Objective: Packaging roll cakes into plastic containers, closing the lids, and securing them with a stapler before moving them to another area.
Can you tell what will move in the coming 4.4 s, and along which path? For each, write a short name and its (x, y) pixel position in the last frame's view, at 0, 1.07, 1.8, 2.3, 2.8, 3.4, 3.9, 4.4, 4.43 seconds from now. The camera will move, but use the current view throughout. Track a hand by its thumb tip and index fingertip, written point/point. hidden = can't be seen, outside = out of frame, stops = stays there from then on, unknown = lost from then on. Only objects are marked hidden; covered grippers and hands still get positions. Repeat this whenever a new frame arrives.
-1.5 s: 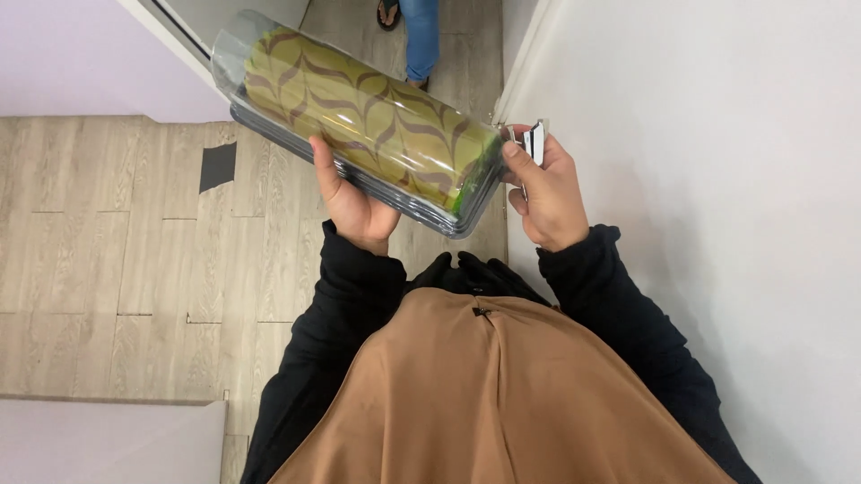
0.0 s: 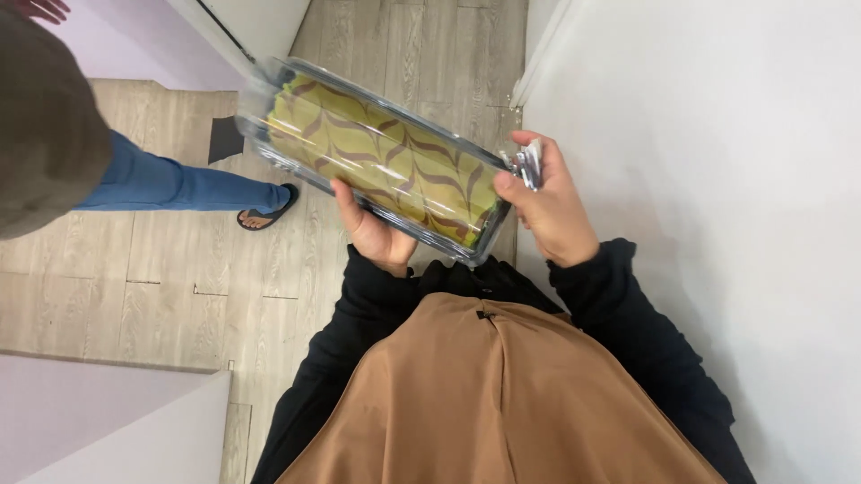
green roll cake in lidded plastic container: (379, 159) (340, 201) (153, 215) (41, 52) outside outside outside outside outside
small metal stapler: (529, 164) (479, 180) (212, 119) outside outside outside outside outside outside
left hand: (333, 175)/(377, 139) (208, 254)/(280, 193) (79, 305)/(94, 278) outside/(1, 139) outside outside outside outside outside
right hand: (499, 173)/(518, 141) (465, 186)/(462, 180) (201, 130)/(197, 136) outside outside outside outside outside outside

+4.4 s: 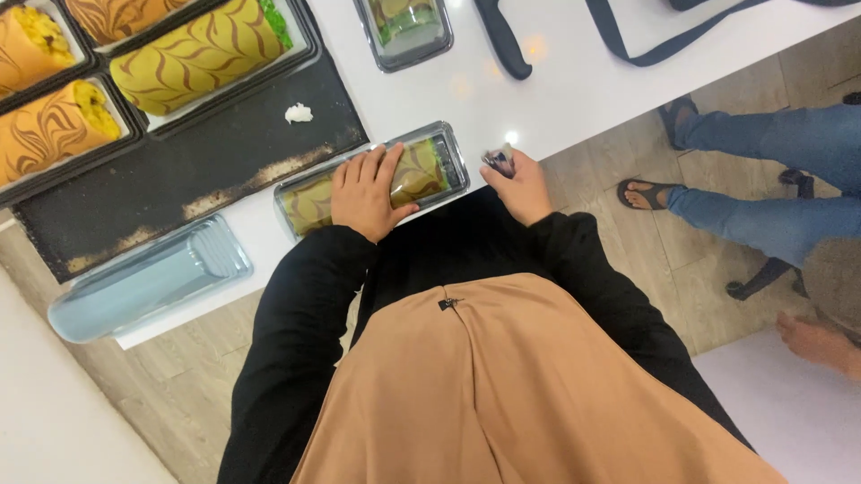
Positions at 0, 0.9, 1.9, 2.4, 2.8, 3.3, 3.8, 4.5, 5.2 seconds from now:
green roll cake in lidded plastic container: (371, 183) (365, 215) (366, 221) (365, 222) (365, 221) (396, 217) (504, 173) (482, 138) (438, 172)
small metal stapler: (499, 161) (468, 216) (465, 226) (464, 225) (466, 221) (502, 211) (566, 260) (479, 250) (487, 222)
left hand: (415, 210)/(399, 145) (393, 251)/(406, 195) (390, 257)/(406, 203) (390, 258)/(405, 203) (390, 257)/(405, 202) (423, 257)/(441, 203) (500, 225)/(565, 190) (433, 251)/(428, 235) (373, 243)/(378, 244)
right hand: (484, 169)/(495, 162) (466, 217)/(458, 219) (463, 233)/(456, 231) (454, 229)/(452, 230) (467, 224)/(462, 226) (482, 223)/(488, 222) (564, 246)/(564, 252) (456, 244)/(459, 257) (496, 206)/(474, 217)

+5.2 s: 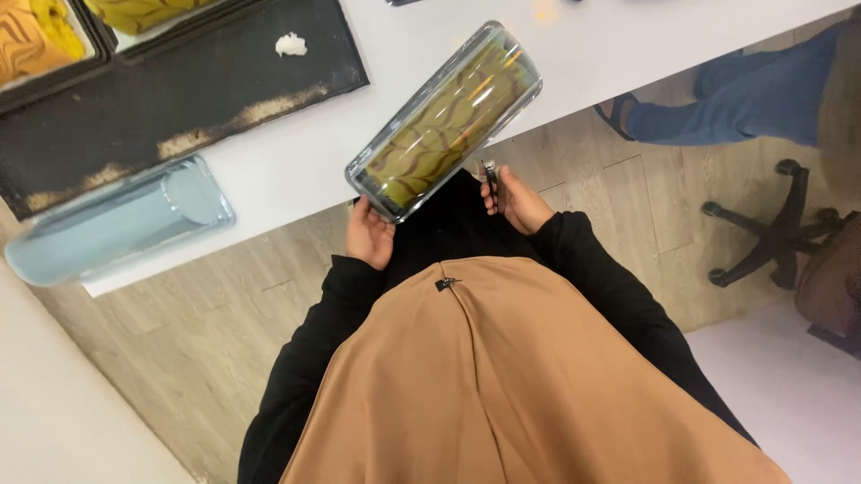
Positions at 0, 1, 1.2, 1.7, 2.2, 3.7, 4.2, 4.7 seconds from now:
green roll cake in lidded plastic container: (445, 121) (429, 142) (429, 144) (430, 146) (432, 146) (431, 142) (428, 138) (458, 113)
small metal stapler: (492, 181) (470, 181) (468, 184) (470, 184) (470, 183) (527, 170) (561, 91) outside
left hand: (368, 196)/(373, 198) (444, 187)/(447, 190) (444, 187)/(447, 191) (445, 187)/(454, 193) (449, 183)/(457, 196) (464, 177)/(464, 184) (386, 229)/(344, 198) (432, 216)/(405, 160)
right hand: (504, 164)/(478, 176) (477, 175)/(465, 162) (475, 182)/(462, 168) (476, 183)/(464, 173) (475, 181)/(468, 177) (526, 153)/(511, 160) (538, 89)/(541, 91) outside

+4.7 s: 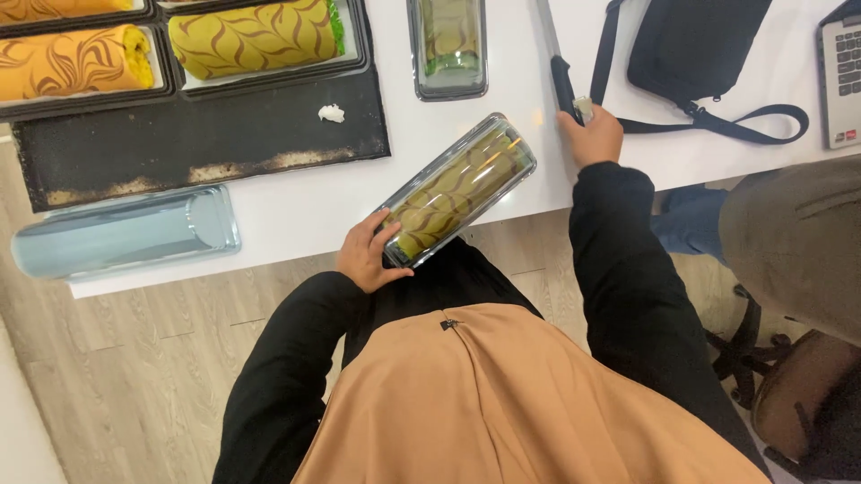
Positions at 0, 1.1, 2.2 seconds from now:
green roll cake in lidded plastic container: (452, 191) outside outside
small metal stapler: (584, 110) (620, 262) (596, 167)
long knife with black handle: (556, 56) (646, 138) (555, 74)
left hand: (415, 274)/(400, 221) (537, 96)/(550, 44) (310, 235)/(288, 211)
right hand: (560, 119)/(582, 119) (591, 260)/(600, 263) (572, 164)/(599, 169)

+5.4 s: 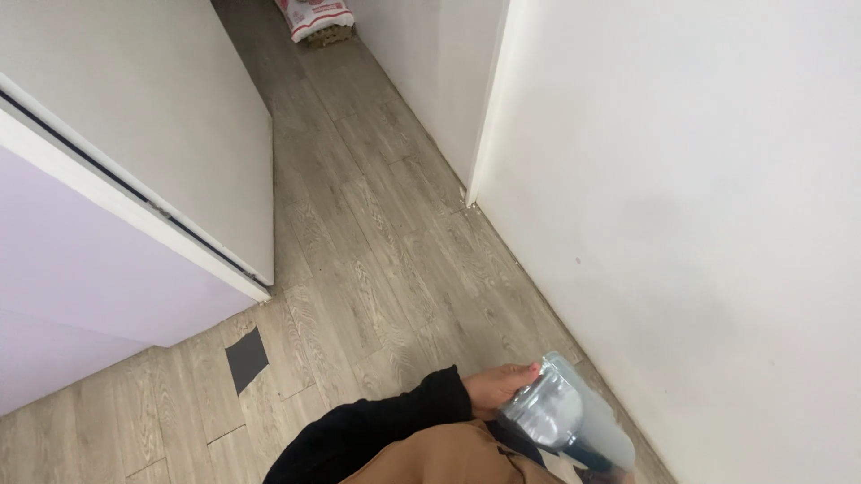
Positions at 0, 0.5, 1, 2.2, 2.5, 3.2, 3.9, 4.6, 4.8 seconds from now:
small metal stapler: hidden hidden hidden (415, 71) (429, 66) (447, 62) (445, 69) stops
stack of clear plastic lids: (568, 417) (515, 242) (471, 194) (409, 49) (406, 46) (419, 42) (420, 52) stops
left hand: (537, 363)/(562, 393) (490, 234)/(504, 254) (436, 179)/(449, 188) (396, 94)/(403, 99) (415, 90)/(418, 96) (435, 88)/(435, 96) (436, 99)/(434, 106) (437, 107)/(436, 109) (437, 107)/(435, 108)

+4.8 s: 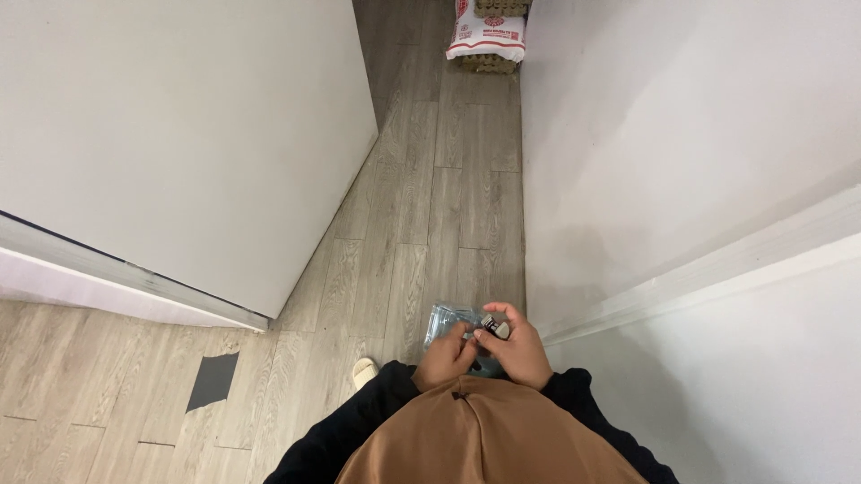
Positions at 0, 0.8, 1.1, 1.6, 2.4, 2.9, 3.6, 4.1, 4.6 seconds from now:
small metal stapler: (495, 325) (460, 303) (476, 316) (507, 292) (461, 308) (421, 320) (452, 291) (494, 269) (532, 249)
stack of clear plastic lids: (455, 332) (450, 339) (437, 334) (449, 294) (407, 297) (377, 336) (394, 346) (347, 355) (365, 333)
single clear plastic lid: hidden hidden hidden hidden hidden hidden (442, 321) (439, 281) (437, 248)
left hand: (473, 341)/(475, 332) (428, 327)/(436, 325) (452, 336)/(454, 328) (461, 308)/(471, 293) (452, 320)/(437, 297) (413, 335)/(400, 321) (394, 348)/(382, 331) (333, 356)/(309, 339) (343, 335)/(357, 318)
right hand: (476, 335)/(484, 311) (442, 312)/(441, 299) (454, 323)/(463, 321) (474, 301)/(483, 283) (438, 317)/(453, 306) (410, 331)/(419, 330) (449, 298)/(461, 306) unknown

